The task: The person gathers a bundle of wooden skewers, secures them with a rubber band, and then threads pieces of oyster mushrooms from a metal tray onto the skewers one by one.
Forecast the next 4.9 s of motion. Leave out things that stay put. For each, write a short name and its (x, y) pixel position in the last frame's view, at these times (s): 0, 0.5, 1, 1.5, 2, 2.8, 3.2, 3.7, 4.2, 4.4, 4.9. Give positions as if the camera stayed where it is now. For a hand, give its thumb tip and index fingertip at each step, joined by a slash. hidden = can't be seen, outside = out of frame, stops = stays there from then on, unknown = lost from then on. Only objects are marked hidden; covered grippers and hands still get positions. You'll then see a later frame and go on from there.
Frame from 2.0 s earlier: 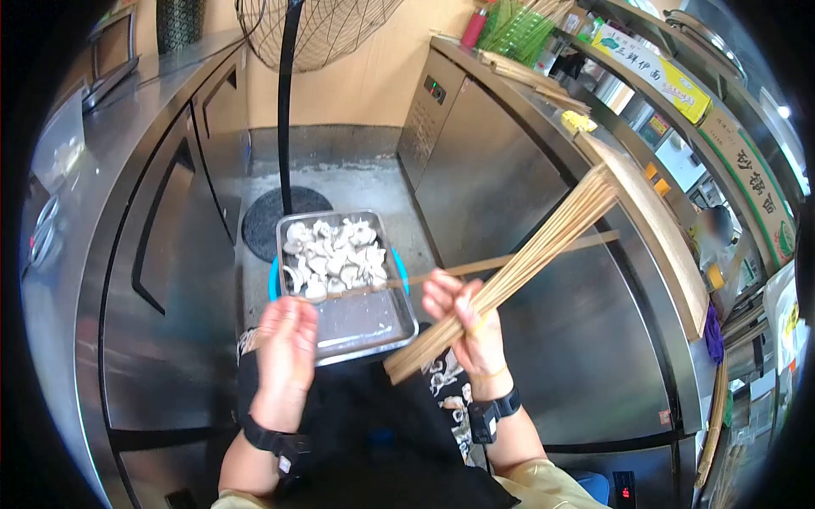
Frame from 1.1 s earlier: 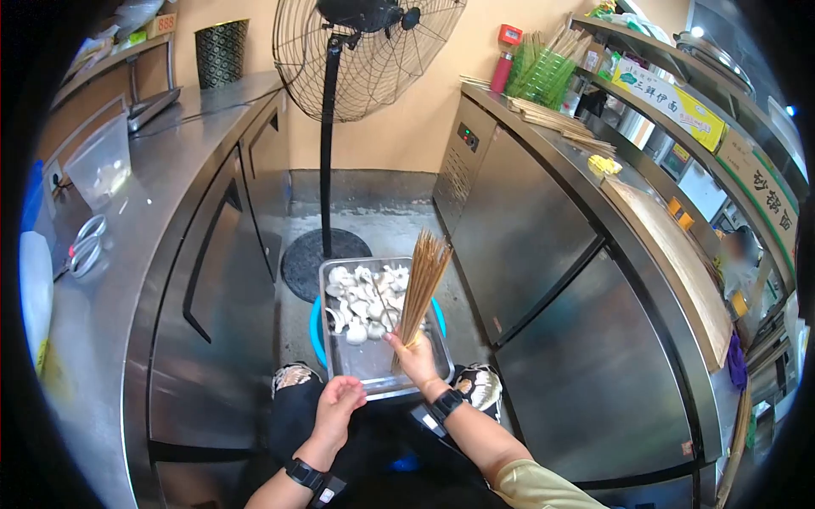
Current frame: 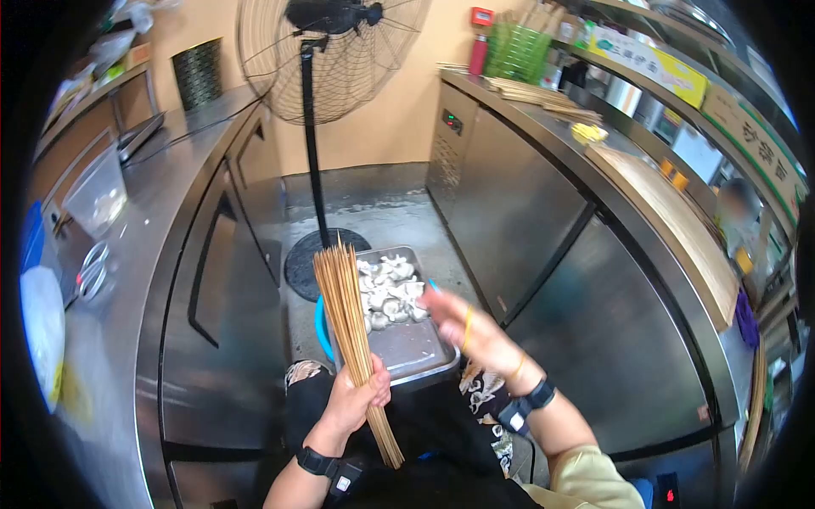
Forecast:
bundle of wooden skewers: (358, 350) (384, 358) (341, 343) (376, 445) (404, 436) (355, 453) stops
yellow rubber band: (467, 328) (462, 275) (427, 416) (474, 439) (458, 384) (438, 424) stops
left hand: (386, 370)/(378, 373) (405, 380)/(398, 383) (334, 324)/(344, 321) (449, 453)/(447, 426) (436, 431)/(429, 426) (428, 445)/(420, 429) (430, 444)/(421, 431) (430, 442)/(421, 427) (431, 437)/(425, 417) (429, 437)/(431, 412) (424, 432)/(432, 412)
right hand: (437, 337)/(424, 300) (424, 287)/(399, 243) (406, 434)/(407, 427) (474, 447)/(462, 439) (448, 380)/(438, 363) (446, 432)/(439, 427) (447, 434)/(440, 426) (440, 424)/(437, 417) (438, 429)/(431, 417) (438, 432)/(431, 421) (434, 439)/(431, 426)

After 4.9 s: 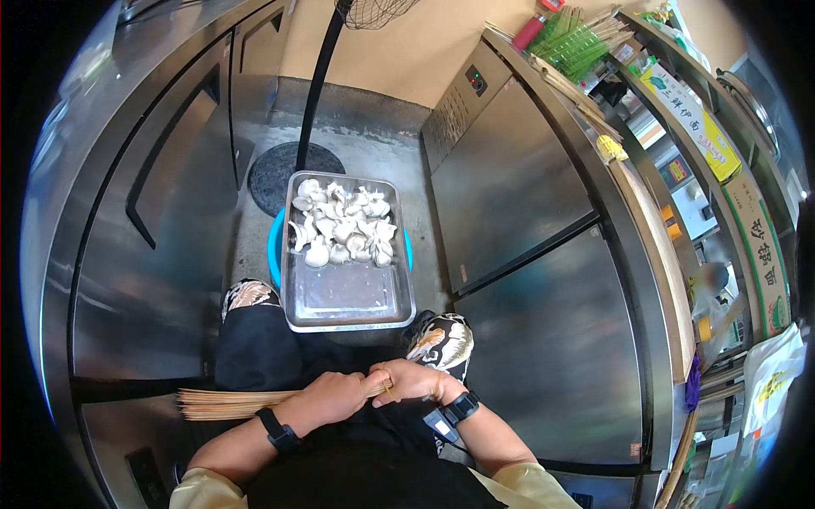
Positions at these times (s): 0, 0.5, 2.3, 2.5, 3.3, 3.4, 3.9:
bundle of wooden skewers: (287, 401) (302, 368) hidden (394, 287) (264, 373) (262, 364) (300, 281)
yellow rubber band: (386, 384) (369, 342) hidden hidden hidden hidden hidden
left hand: (367, 396)/(380, 376) (354, 358)/(354, 322) unknown
right hand: (377, 406)/(374, 390) (378, 372)/(371, 388) unknown

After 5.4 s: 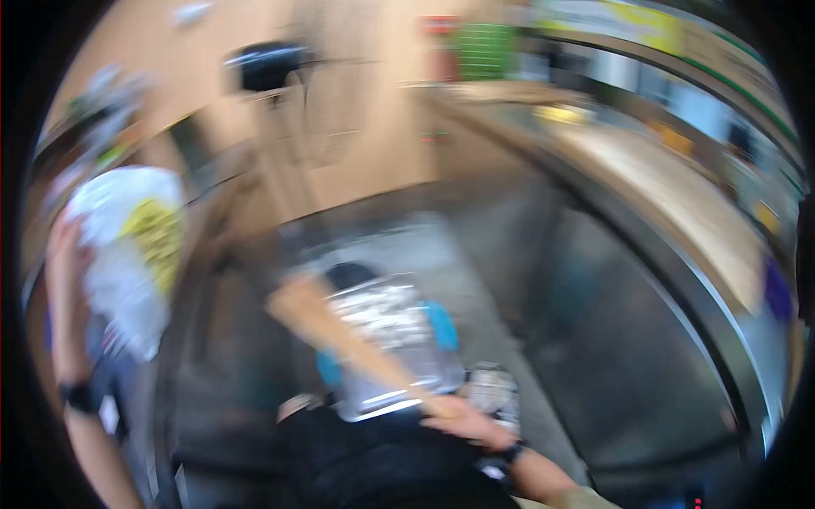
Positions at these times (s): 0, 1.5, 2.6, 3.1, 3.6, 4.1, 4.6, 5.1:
bundle of wooden skewers: (363, 352) (371, 358) (372, 424) (384, 412) (399, 361) (430, 324) (442, 309) (430, 326)
yellow rubber band: hidden hidden hidden (419, 481) (406, 423) (431, 377) (447, 355) (439, 377)
small white oyster mushroom: hidden hidden hidden hidden hidden hidden (389, 320) (359, 305)
left hand: (83, 222)/(85, 204) (477, 429)/(491, 414) (334, 386)/(344, 381) (359, 366)/(367, 362) (320, 312)/(322, 312) (362, 326)/(362, 323) (398, 330)/(390, 322) (358, 305)/(358, 302)
right hand: (425, 425)/(424, 411) (431, 429)/(429, 410) (415, 472)/(411, 472) (363, 393)/(364, 396) (388, 342)/(386, 351) (423, 289)/(418, 294) (436, 288)/(428, 292) (419, 307)/(415, 311)

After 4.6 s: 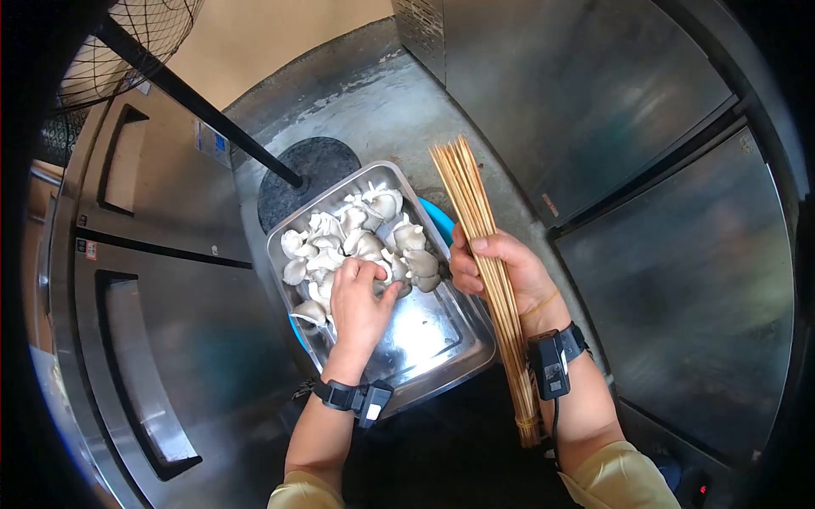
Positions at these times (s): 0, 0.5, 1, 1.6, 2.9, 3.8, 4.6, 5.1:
bundle of wooden skewers: (497, 290) (472, 321) (409, 340) (418, 332) (419, 336) (423, 333) (438, 333) (438, 336)
yellow rubber band: (527, 422) (510, 448) (486, 448) (497, 438) (498, 440) (496, 444) (501, 452) (496, 455)
small white oyster mushroom: (378, 275) (316, 270) (307, 266) (322, 262) (319, 265) (342, 272) (375, 285) (387, 292)
left hand: (398, 288)/(380, 280) (314, 272)/(314, 264) (295, 271)/(294, 257) (301, 257)/(311, 246) (305, 260)/(308, 249) (330, 267)/(334, 259) (365, 278)/(368, 273) (375, 279)/(380, 277)
right hand: (477, 241)/(456, 240) (441, 281)/(430, 278) (384, 330)/(379, 323) (386, 334)/(389, 319) (386, 338)/(392, 327) (385, 332)/(391, 315) (401, 329)/(391, 297) (401, 326)/(391, 296)

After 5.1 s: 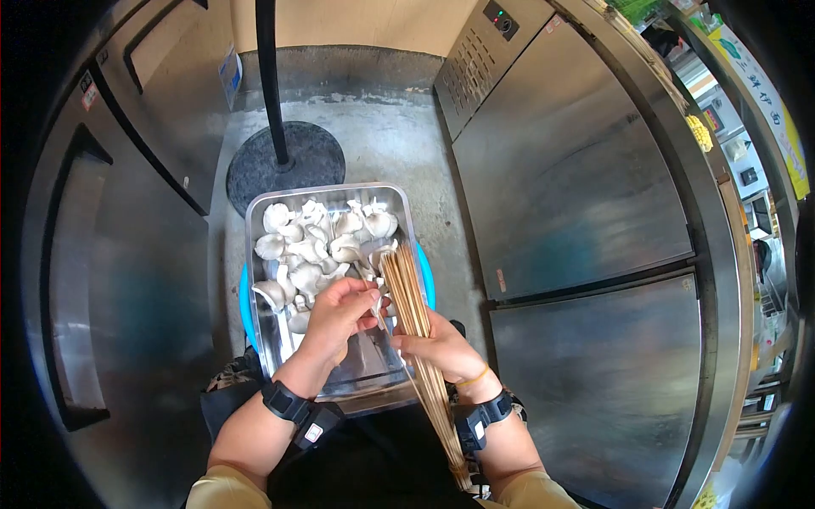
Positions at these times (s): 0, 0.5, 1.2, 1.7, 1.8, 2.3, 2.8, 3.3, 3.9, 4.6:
bundle of wooden skewers: (424, 359) (458, 360) (454, 350) (472, 347) (475, 348) (440, 363) (471, 370) (460, 380) (437, 387) (439, 371)
yellow rubber band: (460, 471) (464, 468) (437, 453) (416, 438) (418, 438) (469, 466) (470, 471) (472, 472) (481, 480) (485, 466)
small white oyster mushroom: (378, 305) (426, 287) (441, 255) (502, 242) (508, 242) (402, 299) (388, 339) (388, 348) hidden hidden
grey-capped oyster mushroom: hidden (359, 299) (359, 299) (359, 299) (359, 299) (359, 299) (359, 299) (359, 299) (356, 296) (375, 319)
left hand: (374, 290)/(374, 289) (354, 289)/(352, 275) (444, 391)/(447, 383) (441, 420)/(442, 425) (440, 425)/(442, 430) (423, 379)/(427, 380) (428, 396)/(425, 402) (426, 405)/(417, 421) (347, 308)/(350, 284) (374, 333)/(374, 303)
right hand: (394, 341)/(387, 310) (443, 332)/(440, 316) (448, 296)/(448, 293) (500, 265)/(495, 265) (505, 265)/(499, 266) (422, 333)/(419, 321) (465, 366)/(458, 360) (450, 376)/(447, 375) (412, 372)/(407, 367) (415, 351)/(408, 346)

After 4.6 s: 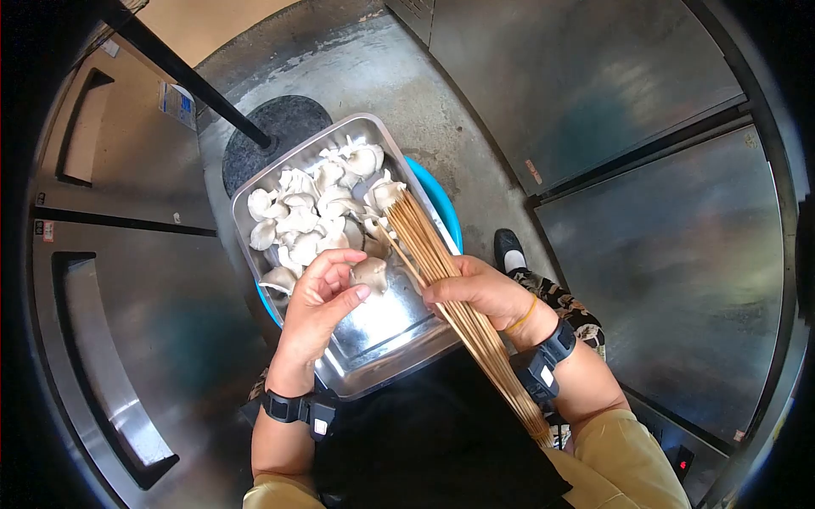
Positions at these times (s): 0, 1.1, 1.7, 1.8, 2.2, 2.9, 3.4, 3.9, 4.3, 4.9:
bundle of wooden skewers: (463, 313) (451, 309) (448, 314) (450, 312) (450, 319) (435, 327) (437, 325) (440, 320) stops
yellow rubber band: (537, 425) (514, 424) (502, 428) (500, 430) (490, 442) (496, 443) (499, 443) (498, 441) (496, 442) (490, 441)
grey-capped oyster mushroom: (369, 274) (398, 293) (400, 293) (402, 290) (336, 234) (337, 227) (349, 238) (360, 241) (380, 255) (385, 258)
left hand: (370, 291)/(362, 256) (384, 289)/(387, 274) (383, 291)/(387, 275) (387, 291)/(388, 273) (323, 244)/(317, 220) (316, 229)/(311, 211) (327, 237)/(323, 224) (340, 241)/(336, 231) (362, 252)/(358, 245) (366, 255)/(362, 248)
right hand: (426, 297)/(419, 293) (410, 299)/(401, 265) (411, 300)/(401, 268) (412, 298)/(404, 266) (415, 295)/(413, 283) (396, 322)/(398, 299) (397, 319)/(399, 290) (396, 312)/(399, 284) (395, 305)/(398, 279) (396, 301)/(394, 270)

